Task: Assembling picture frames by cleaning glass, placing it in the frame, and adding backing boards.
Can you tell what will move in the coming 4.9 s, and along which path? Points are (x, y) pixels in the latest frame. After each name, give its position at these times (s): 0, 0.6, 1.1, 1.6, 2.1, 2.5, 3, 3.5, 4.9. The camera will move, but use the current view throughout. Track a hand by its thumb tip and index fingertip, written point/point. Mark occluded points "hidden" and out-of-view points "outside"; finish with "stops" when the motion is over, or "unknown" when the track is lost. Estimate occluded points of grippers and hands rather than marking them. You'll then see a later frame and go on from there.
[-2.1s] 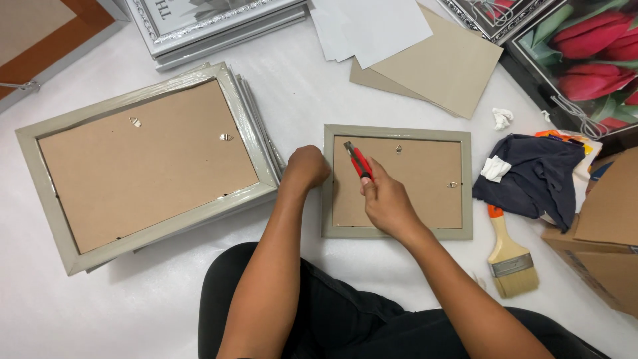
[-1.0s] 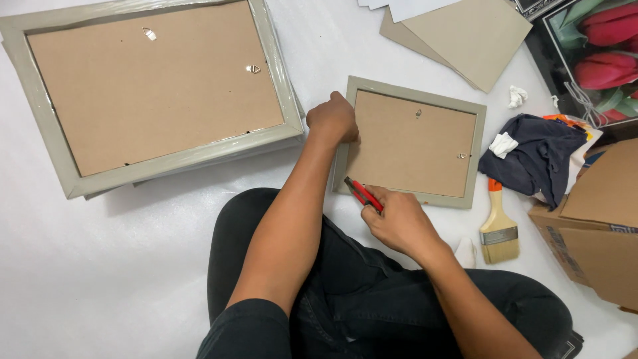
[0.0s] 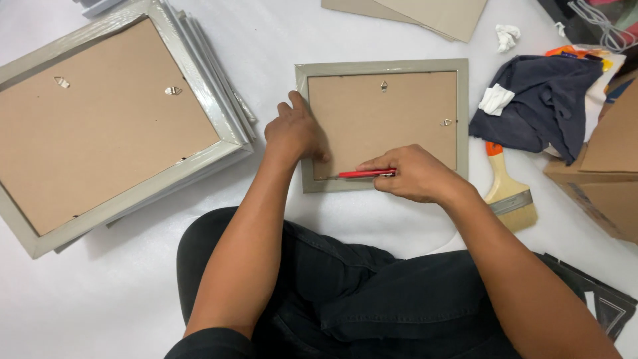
small gray-green picture frame: (383, 126) (381, 127) (381, 131) (382, 130) (380, 133) (377, 134) (371, 131) stops
red utility knife: (365, 175) (480, 157) (523, 158) (577, 68) (499, 109) (478, 115) (496, 96) hidden (577, 169)
left hand: (324, 158)/(293, 99) (325, 158)/(294, 98) (326, 135)/(290, 114) (305, 148)/(295, 146) (308, 136)/(294, 140) (311, 135)/(292, 129) (305, 138)/(288, 129) (354, 166)/(345, 94) (343, 180)/(334, 97)
right hand: (380, 187)/(364, 171) (438, 172)/(427, 164) (497, 162)/(487, 156) (486, 114)/(482, 98) (472, 129)/(473, 129) (455, 131)/(462, 131) (467, 112)/(467, 111) (455, 128)/(456, 143) (438, 129)/(449, 138)

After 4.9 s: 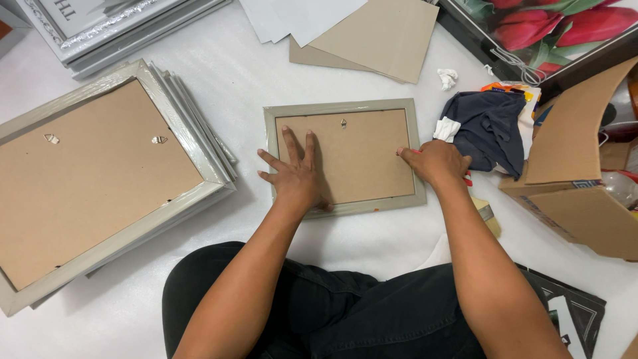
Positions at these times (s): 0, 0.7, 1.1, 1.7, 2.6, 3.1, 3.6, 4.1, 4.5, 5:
brown backing board: (345, 159) (348, 156) (350, 155) (358, 156) (355, 157) (353, 157) (354, 156) (356, 156) (360, 150) (442, 53)
left hand: (324, 207)/(308, 132) (320, 206)/(308, 133) (328, 211)/(306, 136) (269, 162)/(264, 155) (289, 164)/(259, 151) (287, 162)/(257, 151) (282, 165)/(260, 153) (283, 164)/(260, 151) (285, 164)/(260, 151) (280, 165)/(270, 156)
right hand: (404, 152)/(416, 160) (407, 148)/(421, 162) (405, 157)/(418, 161) (415, 162)/(427, 150) (424, 160)/(423, 149) (439, 153)/(443, 138) (412, 156)/(420, 147) (402, 161)/(419, 151) (414, 152)/(428, 145) (502, 94)/(504, 82)

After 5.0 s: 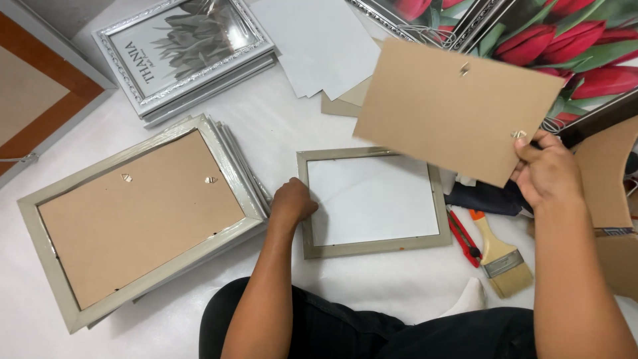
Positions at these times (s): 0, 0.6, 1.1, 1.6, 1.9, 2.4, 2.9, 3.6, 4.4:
small gray-green picture frame: (373, 200) (373, 196) (374, 198) (374, 194) (373, 187) (368, 202) (366, 203) (360, 205) (365, 208)
brown backing board: (459, 110) (436, 88) (434, 95) stops
clear plastic film: hidden (370, 197) (370, 197) (370, 197) (370, 197) (370, 197) (370, 197) (355, 206) (381, 135)
left hand: (309, 208)/(300, 199) (308, 203)/(300, 194) (316, 204)/(296, 193) (316, 200)/(297, 185) (328, 215)/(298, 186) (326, 233)/(305, 192) (326, 235)/(314, 214) (330, 244)/(318, 229) (339, 141)/(331, 139)
right hand: (520, 143)/(522, 133) (482, 116)/(479, 108) (423, 165)/(429, 151) (455, 218)/(471, 208) (429, 207)/(448, 195) (442, 231)/(444, 214) (448, 208)/(461, 196) (385, 235)/(390, 222) (415, 170)/(434, 130)

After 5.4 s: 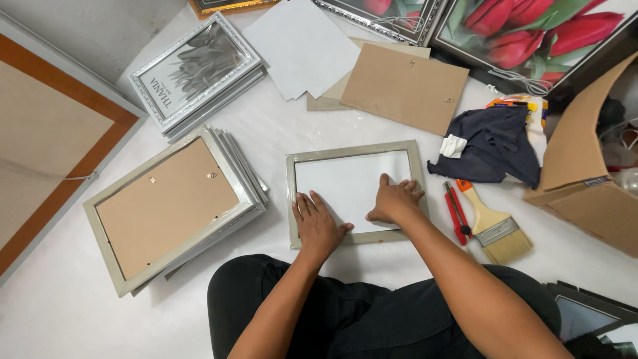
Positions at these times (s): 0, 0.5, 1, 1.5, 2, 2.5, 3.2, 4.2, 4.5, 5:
wide paintbrush with orange tip: (491, 223) (491, 223) (491, 223) (491, 223) (491, 223) hidden hidden (498, 229) (496, 237) (406, 180)
white paper sheet: (354, 191) (352, 192) (380, 182) (350, 172) (336, 155) (366, 78) (294, 44) (307, 73) stops
left hand: (352, 226)/(312, 193) (352, 217)/(314, 193) (334, 176)/(314, 184) (299, 160)/(292, 157) (274, 153)/(273, 148) (272, 148)/(281, 151) (295, 144)/(299, 148) (305, 183)/(285, 179) (302, 195)/(292, 187) (304, 192)/(301, 191)
right hand: (370, 216)/(387, 177) (368, 162)/(404, 163) (403, 154)/(400, 141) (413, 150)/(412, 146) (417, 159)/(419, 166) (430, 125)/(429, 125) (336, 69)/(339, 78) (492, 221)/(505, 214) (482, 231)/(499, 222) (422, 170)/(413, 165)

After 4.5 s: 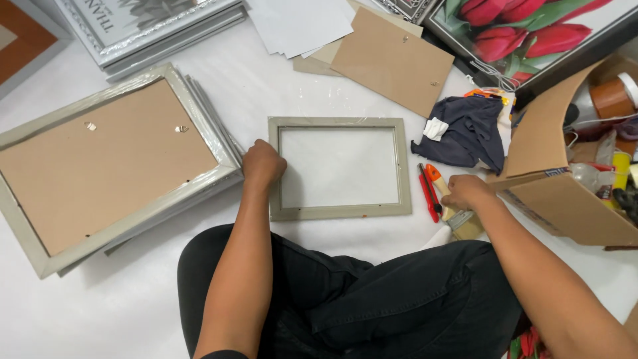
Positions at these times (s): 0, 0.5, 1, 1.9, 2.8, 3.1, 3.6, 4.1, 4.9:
wide paintbrush with orange tip: (452, 206) (400, 151) (371, 163) (350, 168) (336, 157) (327, 167) (383, 137) (409, 140) (334, 160)
left hand: (278, 164)/(265, 155) (281, 161)/(276, 161) (287, 157)/(270, 159) (288, 151)/(270, 158) (284, 153)/(272, 157) (289, 152)/(272, 156) (282, 147)/(272, 158) (291, 154)/(272, 157) (284, 159)/(270, 157)
right hand: (441, 201)/(453, 193) (413, 142)/(405, 137) (375, 154)/(379, 159) (363, 171)/(350, 168) (343, 147)/(339, 145) (341, 158)/(335, 157) (391, 131)/(392, 133) (408, 126)/(414, 136) (347, 162)/(338, 155)

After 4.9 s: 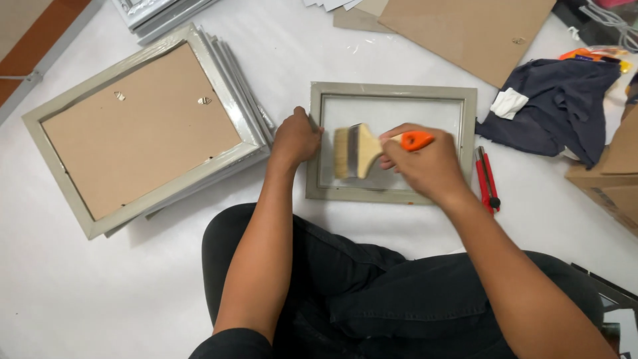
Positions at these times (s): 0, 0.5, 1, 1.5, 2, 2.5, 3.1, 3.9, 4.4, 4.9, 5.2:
wide paintbrush with orange tip: (374, 148) (358, 157) (362, 163) (433, 144) (367, 144) (478, 103) (476, 109) (401, 148) (364, 153) (346, 159) (355, 140)
left hand: (319, 131)/(305, 125) (315, 132)/(304, 125) (319, 131)/(304, 126) (323, 131)/(306, 126) (313, 130)/(303, 125) (318, 127)/(306, 123) (323, 127)/(308, 122) (324, 128)/(306, 121) (320, 123)/(305, 120) (313, 110)/(305, 122) (310, 112)/(305, 124)
right hand: (391, 150)/(381, 139) (370, 157)/(362, 148) (378, 164)/(369, 161) (444, 141)/(434, 134) (380, 135)/(371, 132) (472, 103)/(475, 114) (491, 100)/(484, 103) (396, 151)/(401, 155) (369, 153)/(365, 154) (356, 160)/(346, 155) (366, 136)/(360, 132)

